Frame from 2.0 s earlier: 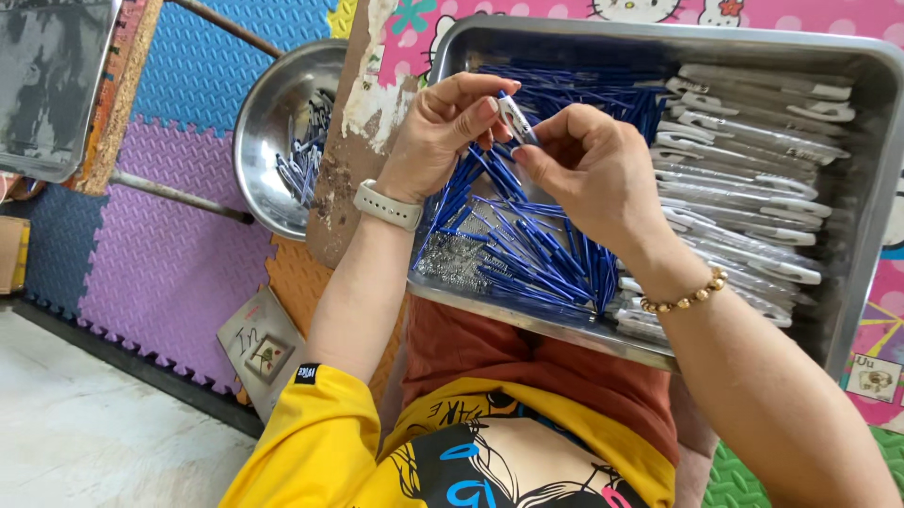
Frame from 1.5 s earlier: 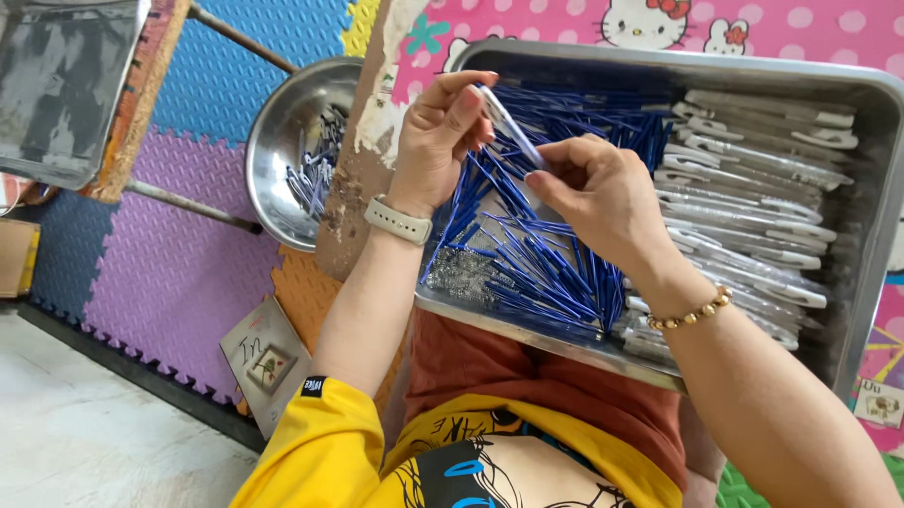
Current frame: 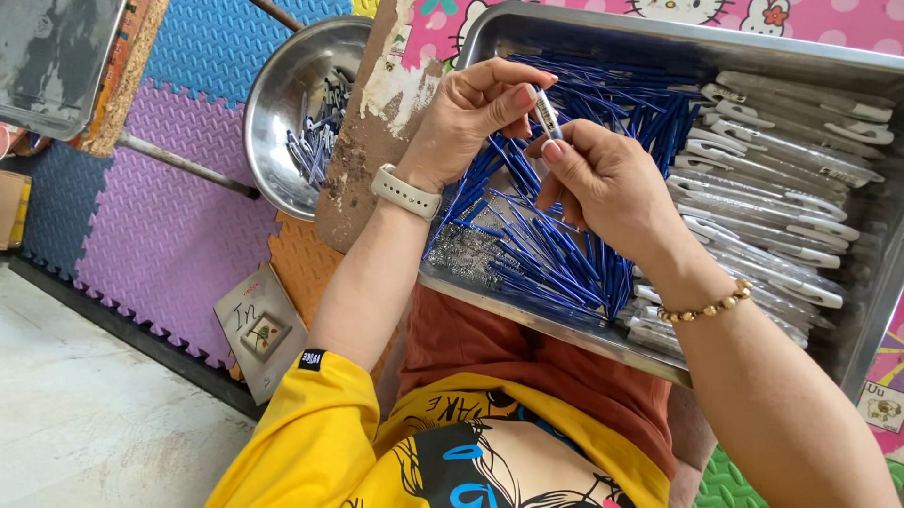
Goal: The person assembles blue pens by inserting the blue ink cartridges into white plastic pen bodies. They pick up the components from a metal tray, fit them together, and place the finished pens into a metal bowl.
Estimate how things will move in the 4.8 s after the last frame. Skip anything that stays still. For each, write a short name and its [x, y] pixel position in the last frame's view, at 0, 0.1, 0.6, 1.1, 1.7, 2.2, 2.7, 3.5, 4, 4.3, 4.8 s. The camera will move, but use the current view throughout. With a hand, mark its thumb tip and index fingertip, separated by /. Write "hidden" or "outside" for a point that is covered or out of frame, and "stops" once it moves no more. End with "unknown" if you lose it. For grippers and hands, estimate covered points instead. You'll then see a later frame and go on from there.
white and blue pen: [554, 135] [555, 134] [555, 134] [552, 132] [554, 140] [553, 137] [545, 137] [528, 137] [542, 143] [545, 149] [536, 142]
left hand: [530, 98]/[547, 83] [530, 96]/[547, 83] [526, 95]/[546, 80] [519, 85]/[537, 75] [519, 86]/[538, 81] [519, 85]/[528, 83] [508, 76]/[533, 91] [496, 66]/[519, 94] [510, 74]/[541, 121] [522, 86]/[554, 121] [507, 72]/[556, 121]
right hand: [545, 142]/[537, 170] [547, 143]/[539, 167] [546, 147]/[538, 167] [551, 145]/[525, 135] [558, 136]/[531, 153] [549, 151]/[550, 143] [551, 154]/[544, 146] [526, 157]/[518, 161] [552, 136]/[511, 160] [558, 138]/[513, 163] [552, 141]/[523, 166]

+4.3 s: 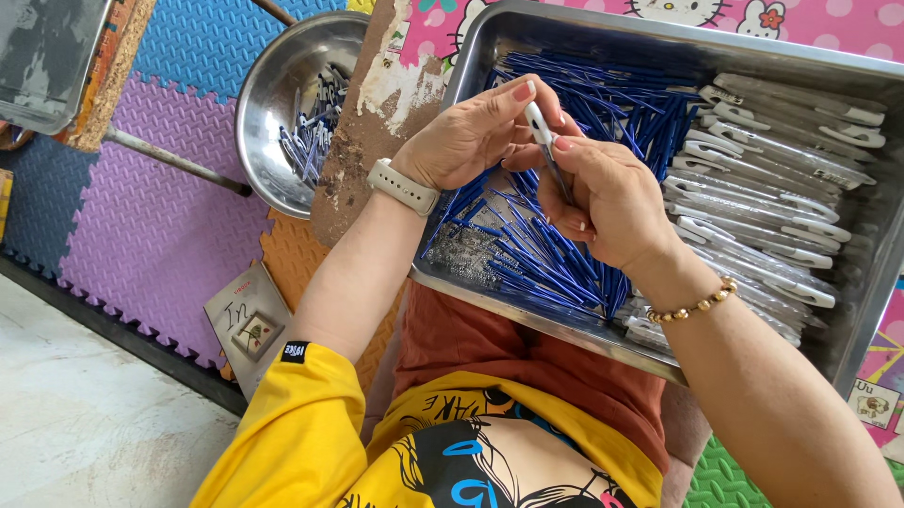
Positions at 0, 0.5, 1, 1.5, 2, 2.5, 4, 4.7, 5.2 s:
left hand: [527, 86]/[557, 122] [513, 73]/[560, 122] [516, 89]/[568, 134] [517, 84]/[529, 91] [516, 80]/[528, 82] [513, 81]/[530, 79] [500, 79]/[529, 77] [496, 105]/[534, 84] [501, 106]/[526, 105]
right hand: [560, 140]/[515, 163] [555, 142]/[525, 166] [558, 145]/[541, 175] [563, 139]/[509, 165] [562, 148]/[563, 139] [562, 144]/[558, 142] [560, 149]/[556, 145] [553, 166]/[552, 160] [554, 169]/[554, 162]

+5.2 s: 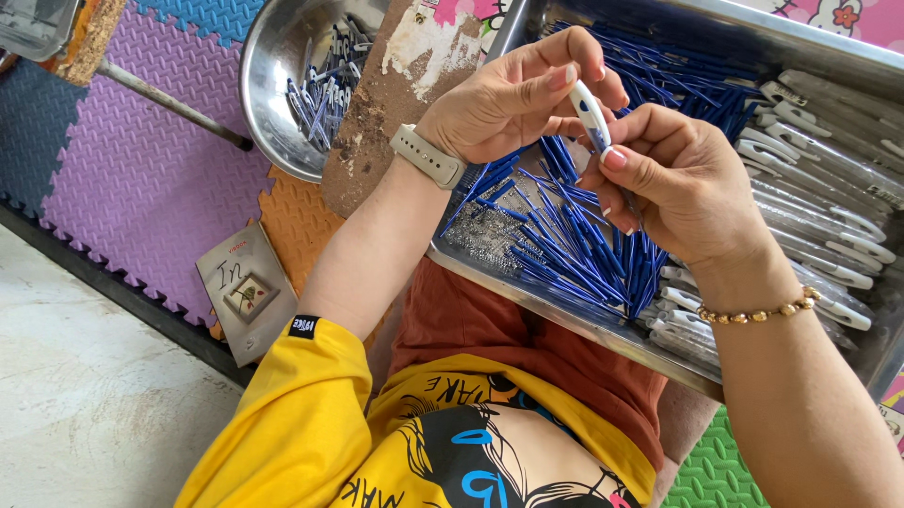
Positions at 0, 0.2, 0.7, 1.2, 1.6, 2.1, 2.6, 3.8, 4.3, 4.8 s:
white and blue pen: [603, 145] [604, 146] [605, 146] [601, 142] [597, 145] [601, 144] [610, 129] [618, 133] [616, 122] [583, 95]
left hand: [569, 77]/[592, 80] [567, 76]/[590, 80] [565, 64]/[573, 82] [560, 59]/[564, 74] [557, 73]/[619, 36] [565, 80]/[624, 63] [577, 69]/[585, 69] [594, 70]/[619, 84] [584, 53]/[610, 76] [571, 42]/[589, 43]
right hand: [606, 155]/[605, 148] [607, 154]/[600, 148] [609, 155]/[598, 147] [605, 151]/[597, 143] [601, 157]/[597, 150] [608, 157]/[600, 153] [616, 127]/[620, 142] [634, 132]/[641, 146] [614, 122]/[619, 133] [719, 80]/[704, 78]

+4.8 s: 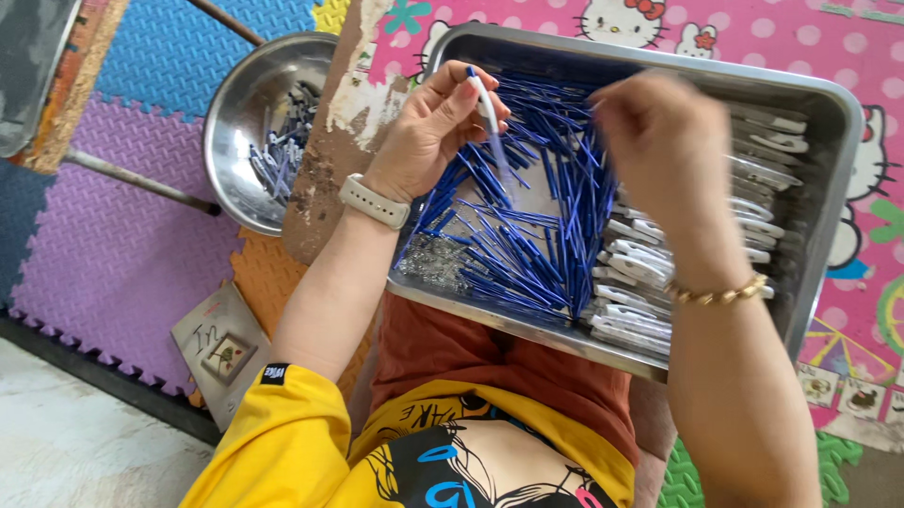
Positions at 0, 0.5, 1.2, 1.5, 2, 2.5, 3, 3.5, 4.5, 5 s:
white and blue pen: [493, 130] [384, 95] hidden hidden hidden hidden hidden hidden hidden hidden
white and clear pen body: hidden hidden hidden [693, 106] [562, 104] [523, 87] [525, 94] [531, 105] stops
thin blue ink cartridge: hidden hidden hidden hidden hidden hidden [613, 102] [676, 69] [494, 230] [691, 104]
left hand: [473, 90]/[491, 88] [364, 43]/[380, 62] [266, 78]/[273, 67] [498, 134]/[483, 140] [544, 130]/[551, 110] [517, 100]/[528, 80] [523, 109]/[527, 93] [529, 122]/[537, 104] [506, 97]/[508, 92] [527, 119]/[535, 103]
right hand: [605, 105]/[593, 104] [662, 140]/[678, 111] [686, 155]/[676, 127] [701, 118]/[701, 85] [600, 102]/[612, 89] [585, 145]/[579, 121] [618, 91]/[639, 70] [708, 50]/[736, 32] [492, 246]/[490, 228] [631, 73]/[655, 72]

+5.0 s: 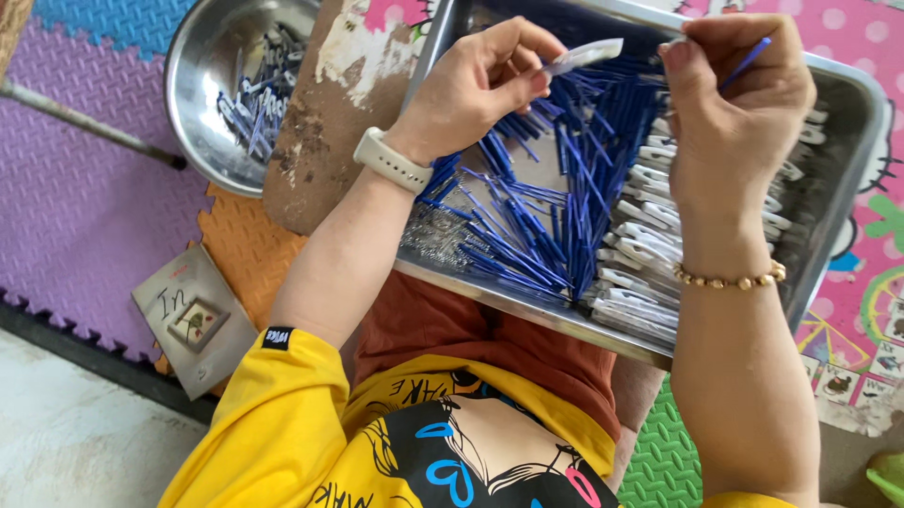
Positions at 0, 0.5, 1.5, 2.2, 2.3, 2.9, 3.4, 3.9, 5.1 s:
white and clear pen body: [559, 65] [562, 78] [560, 83] [544, 47] [543, 47] [540, 60] [541, 60] [547, 65] [553, 73]
thin blue ink cartridge: [732, 76] [690, 93] [722, 68] hidden hidden hidden hidden hidden hidden
blue pen plunger: hidden hidden hidden hidden hidden hidden [646, 71] [679, 40] [677, 38]
left hand: [550, 80]/[561, 62] [554, 92]/[566, 72] [551, 97]/[567, 75] [539, 66]/[550, 42] [540, 67]/[550, 43] [535, 76]/[547, 57] [535, 75]/[550, 58] [540, 79]/[555, 60] [546, 87]/[558, 66]
right hand: [670, 36]/[698, 36] [639, 50]/[659, 52] [828, 44]/outside [620, 88]/[630, 70] [604, 97]/[630, 86] [604, 108]/[623, 107] [647, 64]/[669, 31] [683, 36]/[727, 13] [691, 29]/[733, 18]

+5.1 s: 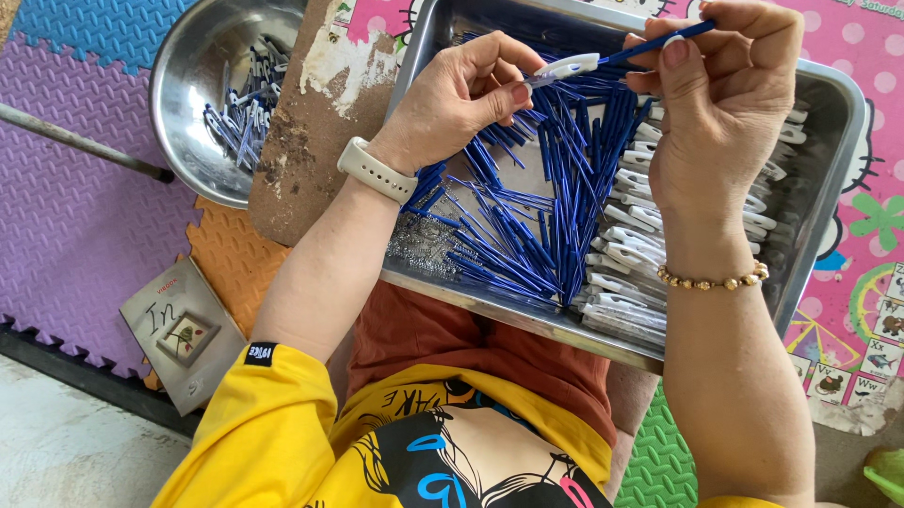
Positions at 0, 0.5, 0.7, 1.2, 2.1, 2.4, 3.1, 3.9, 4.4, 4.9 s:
white and clear pen body: [537, 79] [538, 80] [538, 80] [546, 84] [550, 87] [555, 90] [536, 101] [535, 103] [526, 95] [518, 103]
blue pen plunger: [658, 42] [651, 46] [645, 48] [614, 64] [623, 63] [626, 60] [601, 42] hidden hidden hidden
left hand: [530, 93]/[541, 72] [531, 92]/[541, 73] [530, 94]/[543, 73] [540, 99]/[550, 80] [541, 105]/[552, 83] [541, 106]/[557, 86] [537, 110]/[554, 100] [536, 110]/[545, 101] [528, 103]/[541, 94] [525, 103]/[539, 103]
right hand: [671, 33]/[712, 22] [657, 40]/[696, 25] [647, 42]/[689, 30] [618, 57]/[619, 55] [622, 53]/[622, 55] [625, 54]/[626, 52] [571, 88]/[606, 42] [569, 89]/[597, 47] [530, 117]/[580, 33] [555, 103]/[574, 45]

